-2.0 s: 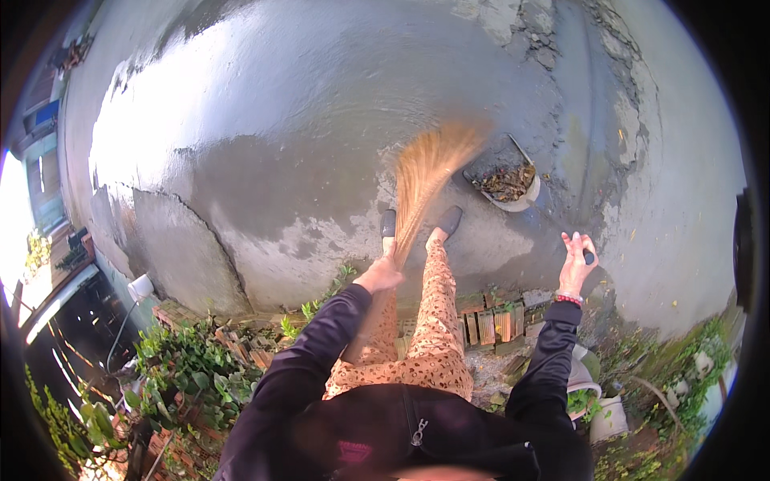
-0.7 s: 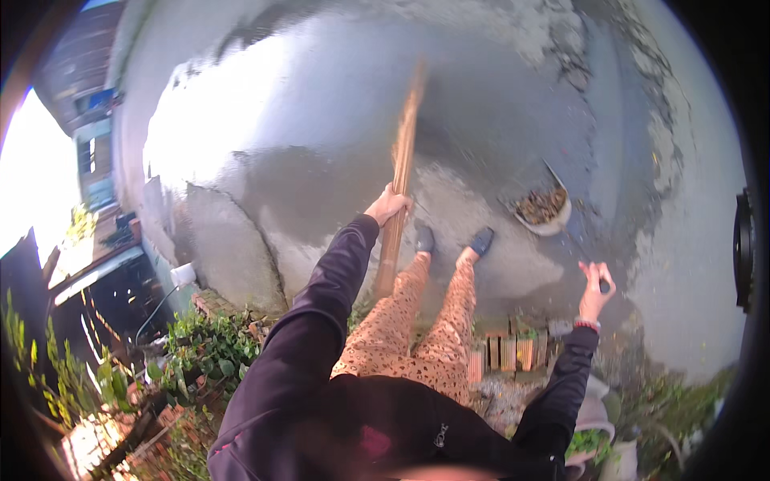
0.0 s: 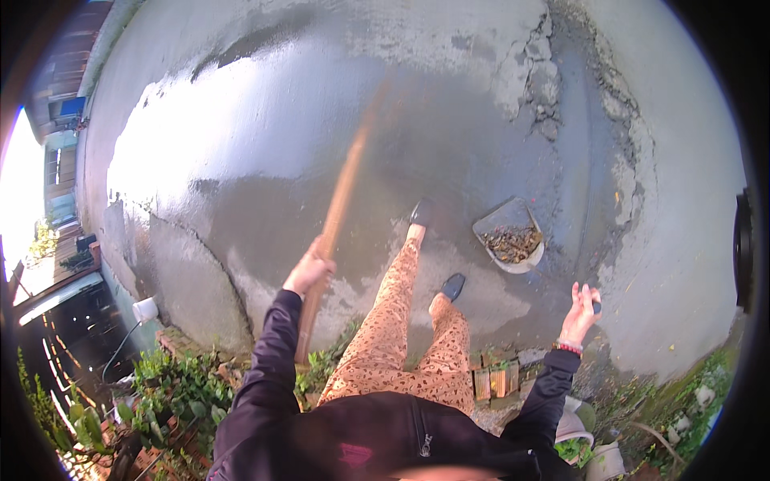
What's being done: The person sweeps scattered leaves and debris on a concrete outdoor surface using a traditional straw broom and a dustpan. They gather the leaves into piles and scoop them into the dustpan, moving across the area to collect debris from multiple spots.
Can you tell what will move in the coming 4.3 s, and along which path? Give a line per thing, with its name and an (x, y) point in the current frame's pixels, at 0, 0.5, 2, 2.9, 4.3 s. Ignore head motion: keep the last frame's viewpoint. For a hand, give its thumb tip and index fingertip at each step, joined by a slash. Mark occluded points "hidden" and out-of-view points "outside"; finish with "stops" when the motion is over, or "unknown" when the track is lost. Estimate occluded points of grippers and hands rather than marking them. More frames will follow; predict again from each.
straw broom: (336, 216) (402, 168) (446, 275) (677, 346) (613, 330)
long-handled grey dustpan: (511, 239) (509, 186) (570, 378) (623, 389) (625, 341)
left hand: (335, 266)/(325, 235) (392, 213)/(381, 186) (450, 250)/(453, 259) (664, 360)/(663, 357) (616, 355)/(606, 340)
right hand: (586, 284)/(586, 303) (575, 226)/(575, 240) (589, 462)/(579, 467) outside (654, 404)/(652, 401)

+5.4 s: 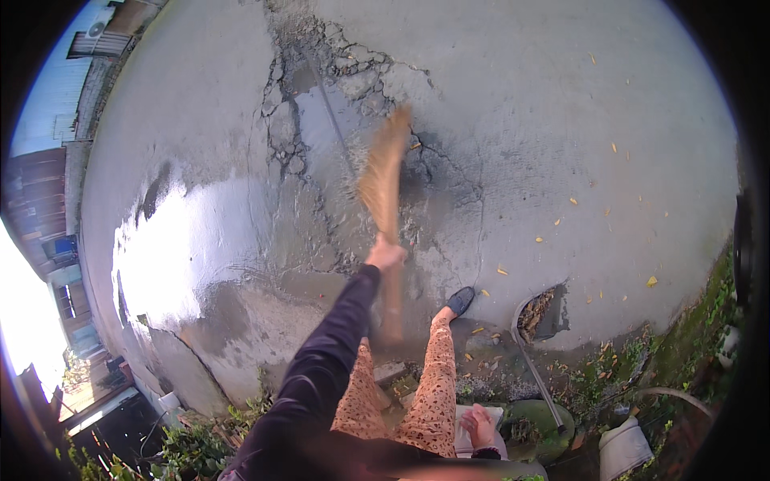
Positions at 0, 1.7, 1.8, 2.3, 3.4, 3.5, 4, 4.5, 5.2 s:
straw broom: (386, 210) outside outside outside (623, 2) outside outside (661, 53) (555, 32)
left hand: (400, 253)/(387, 240) (394, 5)/outside outside outside outside outside outside (644, 32)/(649, 45) outside/(532, 4)
right hand: (478, 411)/(477, 405) (581, 207)/(575, 208) (578, 197)/(571, 199) (605, 198)/(599, 206) (570, 75)/(564, 80) (589, 61)/(582, 65) (598, 11)/(593, 16) (587, 6)/(583, 11) outside

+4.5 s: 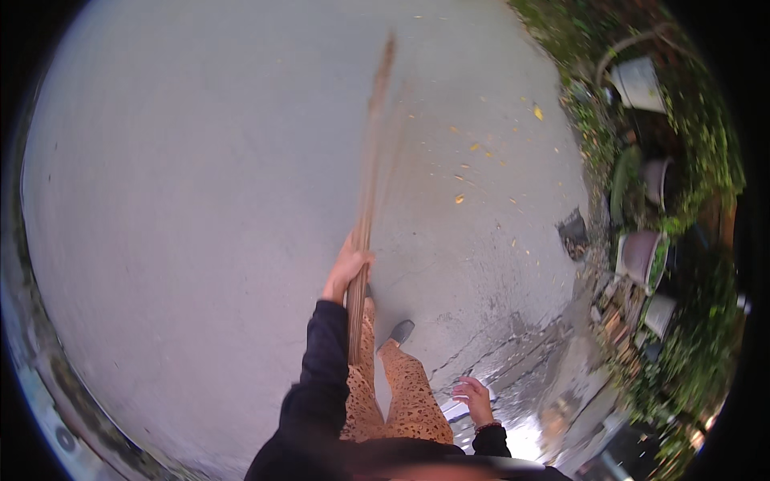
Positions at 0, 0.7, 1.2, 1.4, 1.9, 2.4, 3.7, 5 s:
straw broom: (367, 202) (486, 384) (476, 310) (490, 262) (484, 292) (538, 339) (543, 383) (608, 325)
left hand: (371, 259)/(364, 227) (456, 411)/(455, 399) (445, 326)/(449, 313) (466, 288)/(464, 265) (444, 324)/(447, 308) (497, 332)/(485, 321) (528, 269)/(528, 264) (626, 275)/(621, 274)
right hand: (465, 385)/(461, 380) (430, 416)/(426, 412) (426, 316)/(426, 313) (448, 301)/(441, 296) (426, 319)/(416, 320) (494, 367)/(492, 367) (524, 395)/(521, 397) (601, 339)/(597, 340)

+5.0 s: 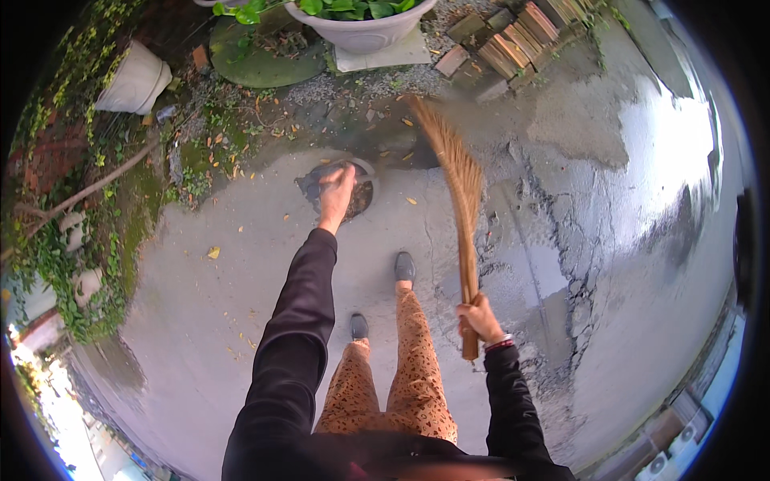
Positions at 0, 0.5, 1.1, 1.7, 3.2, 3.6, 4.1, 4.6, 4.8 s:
straw broom: (464, 222) (427, 226) (276, 325) (264, 271) (201, 283) (179, 247) (174, 246) (215, 225) (244, 225)
long-handled grey dustpan: (343, 192) (312, 252) (306, 354) (323, 360) stops
left hand: (351, 167)/(351, 185) (273, 315)/(281, 329) (282, 400)/(292, 399) (323, 417)/(321, 413) (323, 384)/(326, 379) (340, 390)/(343, 384) (338, 394)/(340, 388) (329, 393)/(333, 387) (331, 396)/(335, 389)
right hand: (456, 312)/(461, 307) (480, 339)/(484, 326) (342, 375)/(345, 369) (288, 309)/(292, 309) (238, 296)/(243, 287) (203, 270)/(205, 268) (197, 267)/(200, 267) (261, 277)/(268, 273) (266, 272)/(271, 271)

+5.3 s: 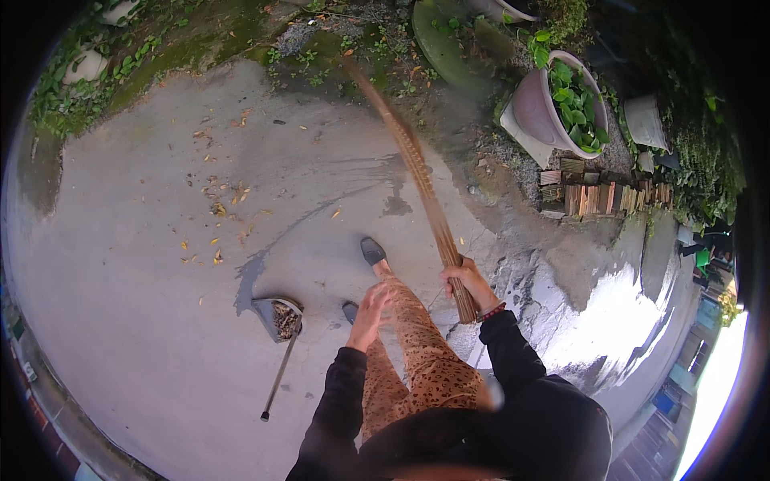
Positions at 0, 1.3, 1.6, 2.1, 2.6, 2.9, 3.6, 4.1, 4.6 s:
straw broom: (423, 186) (266, 272) (238, 266) (233, 234) (197, 196) (205, 135) (192, 70) (176, 67) (138, 105)
left hand: (385, 293)/(385, 285) (289, 303)/(289, 291) (262, 297)/(256, 284) (267, 269)/(259, 258) (215, 206)/(218, 202) (230, 144)/(226, 151) (212, 71)/(214, 74) (196, 62)/(196, 76) (158, 98)/(154, 112)
right hand: (445, 269)/(447, 267) (275, 357)/(278, 359) (253, 365)/(256, 368) (264, 339)/(270, 335) (211, 255)/(217, 253) (226, 192)/(233, 186) (196, 106)/(201, 105) (179, 80)/(189, 79) (143, 104)/(149, 104)

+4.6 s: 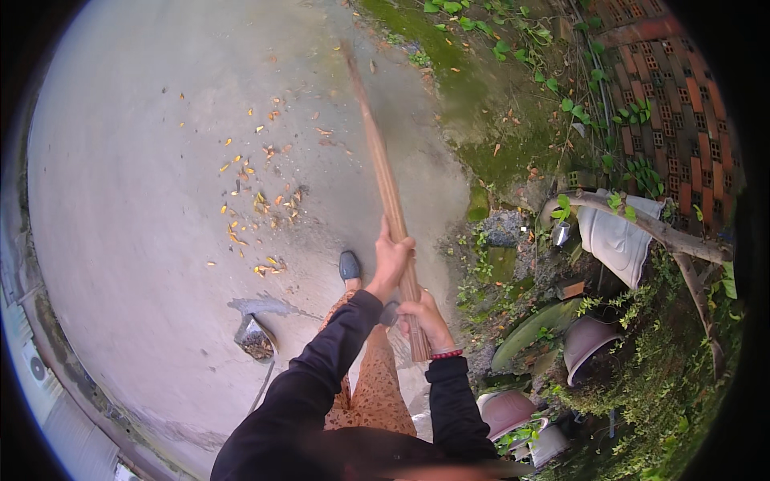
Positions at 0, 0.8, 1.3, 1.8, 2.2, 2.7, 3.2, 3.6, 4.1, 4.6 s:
straw broom: (390, 202) (429, 100) (427, 74) (458, 90) (442, 53) (348, 29) (345, 22) (295, 12) (296, 18) (373, 190)
left hand: (409, 242)/(386, 215) (441, 133)/(419, 117) (441, 96)/(425, 87) (489, 137)/(456, 121) (448, 82)/(446, 82) (378, 47)/(356, 53) (383, 42)/(358, 49) (350, 11)/(318, 24) (332, 14)/(323, 28) (400, 165)/(404, 162)
right hand: (401, 304)/(402, 293) (425, 178)/(424, 176) (429, 140)/(429, 141) (491, 192)/(486, 180) (413, 107)/(413, 111) (388, 80)/(389, 79) (389, 66)/(391, 72) (384, 6)/(383, 15) (353, 19)/(353, 24) (419, 122)/(427, 120)

